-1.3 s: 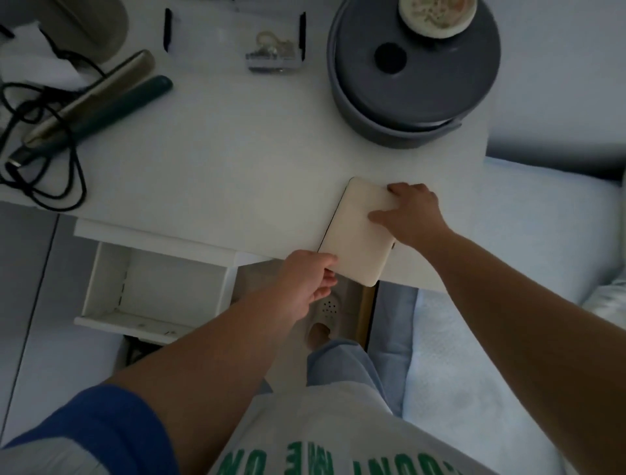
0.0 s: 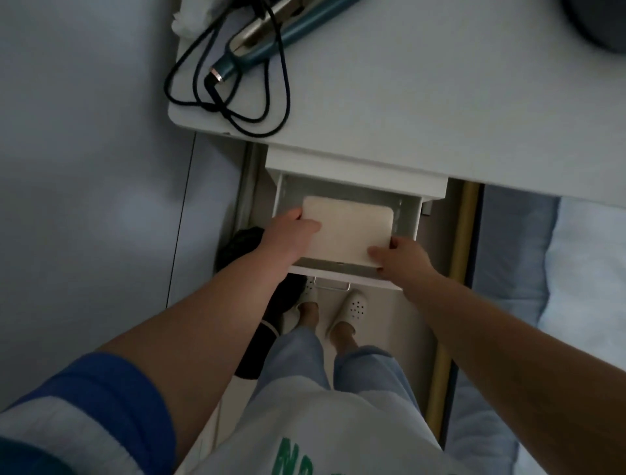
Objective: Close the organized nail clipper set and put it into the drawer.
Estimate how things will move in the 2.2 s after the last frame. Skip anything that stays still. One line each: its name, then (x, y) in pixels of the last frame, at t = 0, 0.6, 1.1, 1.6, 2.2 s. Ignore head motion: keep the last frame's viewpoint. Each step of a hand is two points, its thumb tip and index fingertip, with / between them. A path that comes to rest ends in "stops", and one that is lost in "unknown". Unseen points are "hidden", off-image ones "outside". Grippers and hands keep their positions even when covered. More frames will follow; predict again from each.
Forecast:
white drawer: (344, 235) (344, 235) (344, 235) (344, 225) (348, 190)
left hand: (319, 223)/(323, 216) (322, 220)/(313, 220) (304, 230)/(311, 229) (276, 252)/(283, 247) (289, 180)/(293, 176)
right hand: (366, 248)/(373, 248) (369, 249)/(371, 251) (387, 255)/(394, 235) (397, 268)/(385, 267) (407, 200)/(398, 195)

